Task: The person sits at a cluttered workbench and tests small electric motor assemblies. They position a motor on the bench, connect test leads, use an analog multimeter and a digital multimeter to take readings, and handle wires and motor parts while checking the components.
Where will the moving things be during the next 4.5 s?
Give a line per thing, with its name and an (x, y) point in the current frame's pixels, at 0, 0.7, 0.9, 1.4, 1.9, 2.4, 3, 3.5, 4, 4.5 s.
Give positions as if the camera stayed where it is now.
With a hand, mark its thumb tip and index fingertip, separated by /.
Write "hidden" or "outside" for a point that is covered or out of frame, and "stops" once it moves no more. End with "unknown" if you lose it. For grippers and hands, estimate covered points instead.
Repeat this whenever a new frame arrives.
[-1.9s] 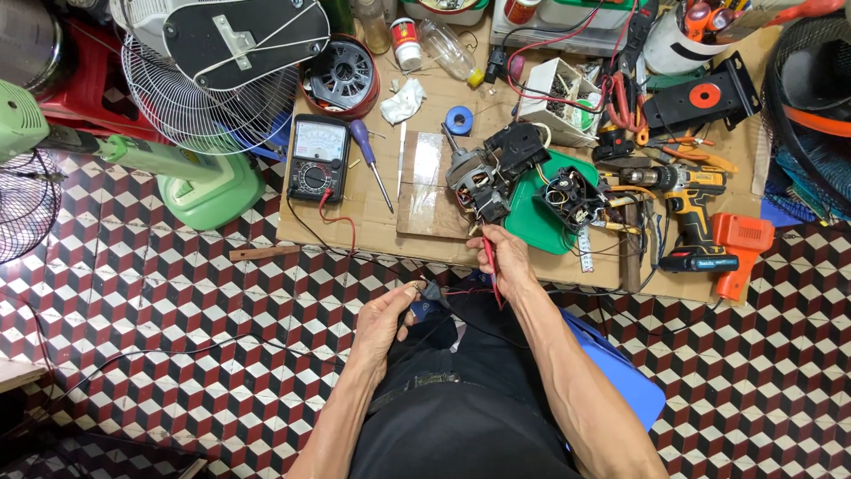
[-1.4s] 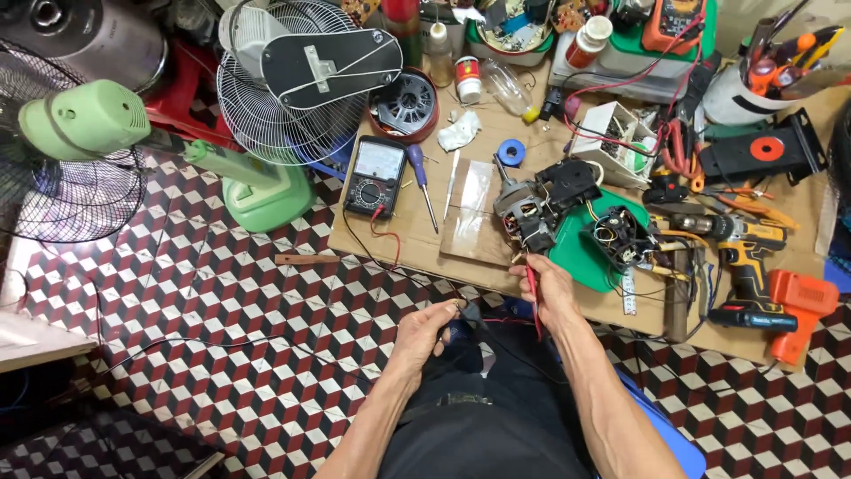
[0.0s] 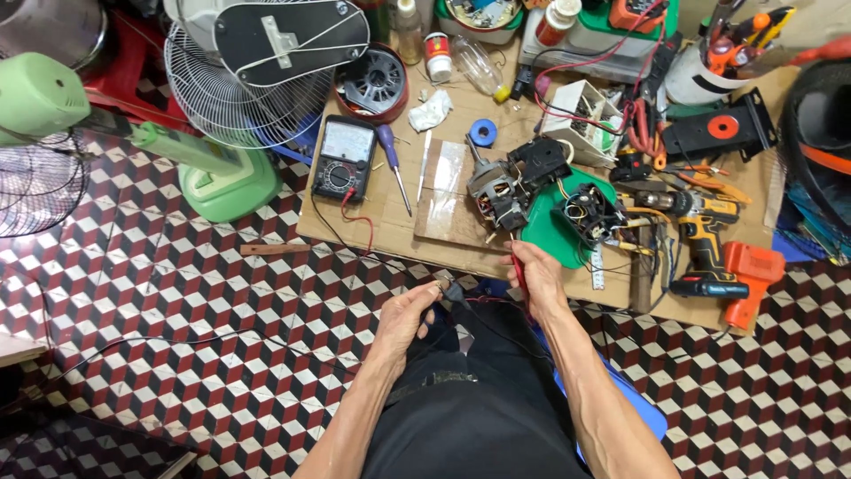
black power plug with cord: (452, 293) (453, 296) (452, 296) (450, 297) (452, 291) (448, 296) (443, 303) stops
analog multimeter's red test probe: (519, 271) (513, 266) (512, 264) (513, 266) (488, 298) (483, 303) (511, 292) (510, 270) (508, 262) (512, 263)
right hand: (516, 245)/(507, 245) (512, 243)/(508, 241) (512, 239)/(507, 240) (514, 240)/(508, 242) (464, 303)/(458, 297) (460, 307)/(459, 298) (507, 270)/(496, 262) (510, 242)/(506, 240) stops

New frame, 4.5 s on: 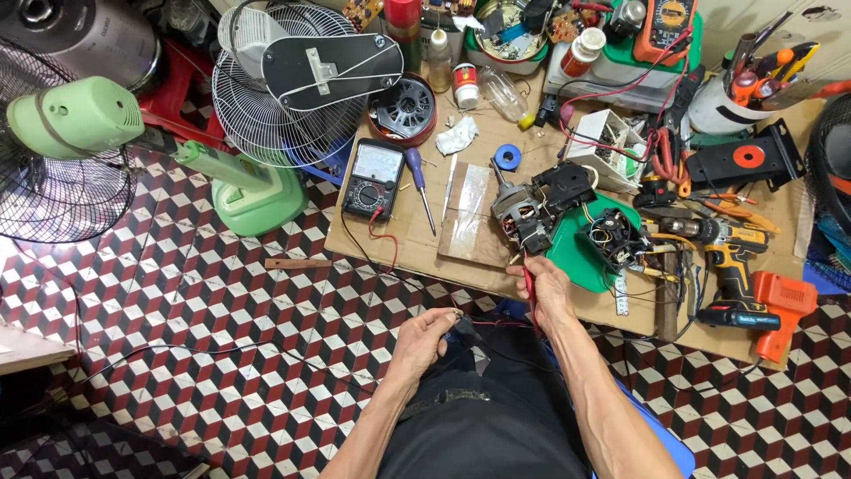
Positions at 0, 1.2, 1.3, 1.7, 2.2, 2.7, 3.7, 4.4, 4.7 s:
black power plug with cord: (464, 325) (521, 297) (519, 284) (486, 203) (509, 223) (531, 243) (787, 424) (775, 416) (698, 346)
analog multimeter's red test probe: (529, 282) (551, 325) (545, 310) (525, 251) (564, 247) (571, 289) (720, 461) (735, 469) hidden
analog multimeter's black test probe: hidden (494, 308) (496, 307) (465, 285) (424, 255) (381, 224) hidden hidden hidden
left hand: (453, 316)/(460, 316) (507, 285)/(513, 292) (507, 279)/(511, 292) (480, 202)/(481, 224) (404, 150)/(412, 148) (408, 182)/(400, 197) (481, 318)/(476, 321) (377, 346)/(369, 331) (429, 319)/(425, 302)
right hand: (529, 260)/(523, 259) (526, 314)/(520, 312) (520, 301)/(515, 298) (508, 237)/(505, 228) (534, 241)/(529, 255) (545, 279)/(538, 283) (736, 427)/(716, 420) (747, 445)/(728, 433) (673, 382)/(649, 376)

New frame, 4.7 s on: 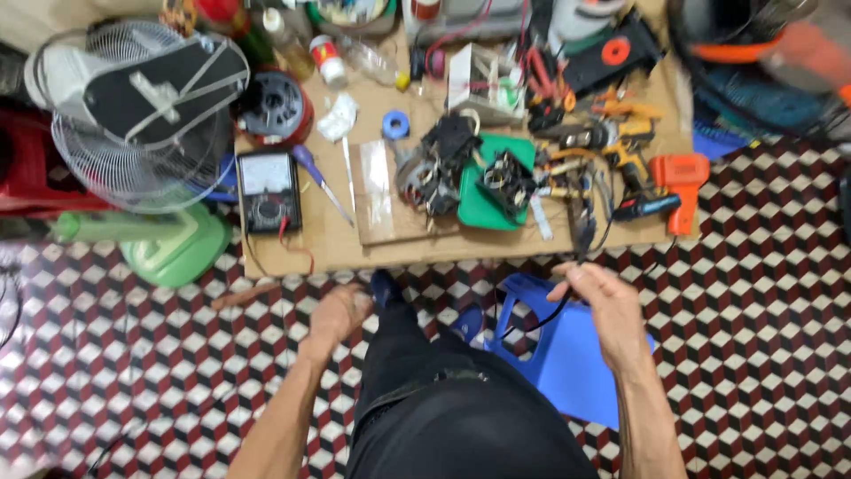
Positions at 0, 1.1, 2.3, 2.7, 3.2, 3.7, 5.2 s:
black power plug with cord: (584, 233) (567, 57) (579, 29) (584, 30) (580, 44) (575, 51) (576, 77)
left hand: (365, 300)/(357, 284) outside outside outside outside outside outside
right hand: (572, 273)/(554, 275) (550, 74)/(531, 86) (561, 40)/(544, 57) (568, 41)/(551, 58) (565, 54)/(547, 70) (561, 60)/(547, 76) (559, 91)/(553, 101)

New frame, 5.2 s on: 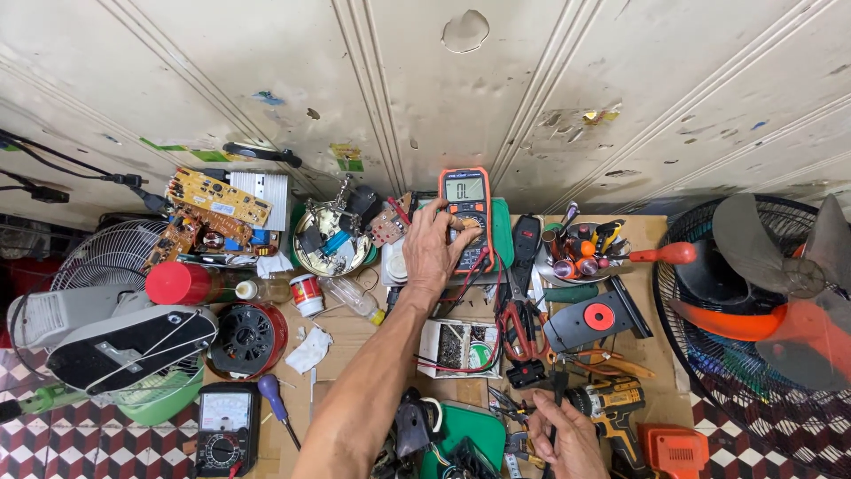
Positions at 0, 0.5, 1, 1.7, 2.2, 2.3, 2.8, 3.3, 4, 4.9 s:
black power plug with cord: (560, 381) (559, 380) (552, 401) (578, 422) (580, 428) (586, 402) outside outside outside (671, 448)
digital multimeter's red and black test leads: (460, 369) (460, 369) (460, 369) (500, 414) (543, 373) (538, 373) (641, 425) outside (559, 441) (611, 398)
left hand: (479, 235)/(455, 227) (433, 270)/(426, 268) (448, 322)/(445, 311) (449, 372)/(473, 373) (454, 325)/(431, 295) (472, 316)/(465, 273) (476, 293)/(498, 254) (476, 291)/(496, 255) (574, 462)/(578, 457) (439, 257)/(428, 216)
right hand: (539, 398)/(534, 398) (540, 396)/(530, 398) (533, 419)/(519, 417) (587, 408)/(563, 387) (587, 412)/(560, 382) (570, 405)/(550, 413) (690, 472)/(662, 463) outside outside (640, 438)/(606, 423)

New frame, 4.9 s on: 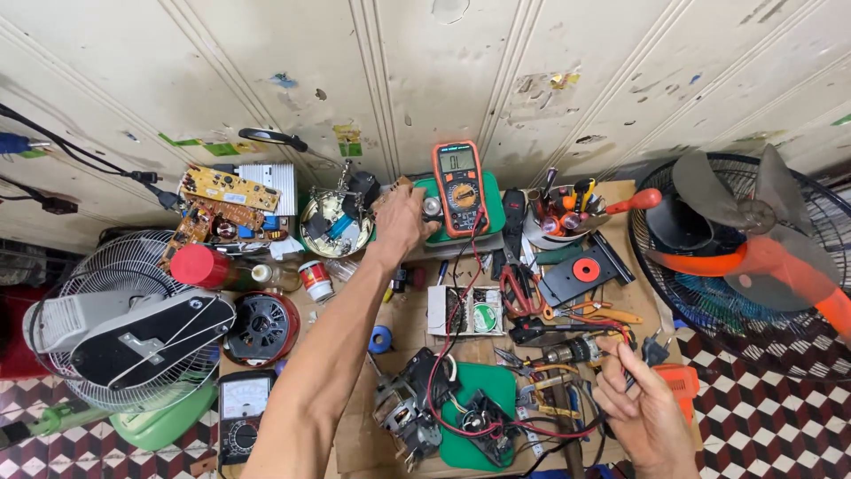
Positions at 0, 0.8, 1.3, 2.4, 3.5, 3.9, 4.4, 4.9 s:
black power plug with cord: (654, 351) (558, 328) (524, 392) outside outside outside (571, 464) (598, 420)
digital multimeter's red and black test leads: (601, 329) (514, 312) (494, 360) (494, 450) (421, 468) (400, 466) (503, 398) (528, 370)
small black and silver motor: (431, 209) (238, 319) hidden outside outside outside (314, 350) (357, 278)
left hand: (437, 224)/(423, 188) (226, 347)/(221, 306) outside/(417, 476) outside/(414, 470) outside/(410, 475) outside/(406, 469) (329, 358)/(308, 343) (366, 285)/(342, 271)
right hand: (628, 347)/(598, 342) (537, 330)/(519, 339) (494, 400)/(480, 415) outside/(480, 470) outside outside (528, 437)/(514, 429) (562, 403)/(542, 402)

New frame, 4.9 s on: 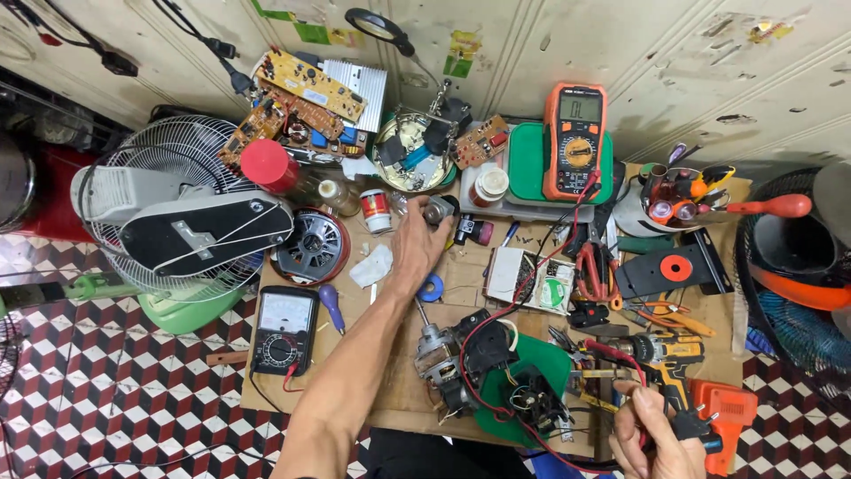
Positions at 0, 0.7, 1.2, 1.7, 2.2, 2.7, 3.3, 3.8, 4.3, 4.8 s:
black power plug with cord: (689, 424) (685, 415) (669, 411) (615, 409) (560, 467) outside outside outside outside outside
digital multimeter's red and black test leads: (612, 353) (613, 348) (598, 350) (563, 342) (518, 370) outside outside outside outside outside
clear plastic bottle with yellow cap: (399, 204) (399, 204) (409, 212) (397, 201) (394, 223) stops
left hand: (448, 221)/(424, 200) (440, 227)/(436, 197) (437, 251)/(444, 237) (406, 204)/(390, 185) (448, 346)/(474, 357) outside outside outside outside outside
right hand: (649, 396)/(621, 389) (641, 387)/(612, 384) (623, 391)/(602, 386) (576, 378)/(559, 363) (520, 443)/(507, 411) outside outside outside outside outside

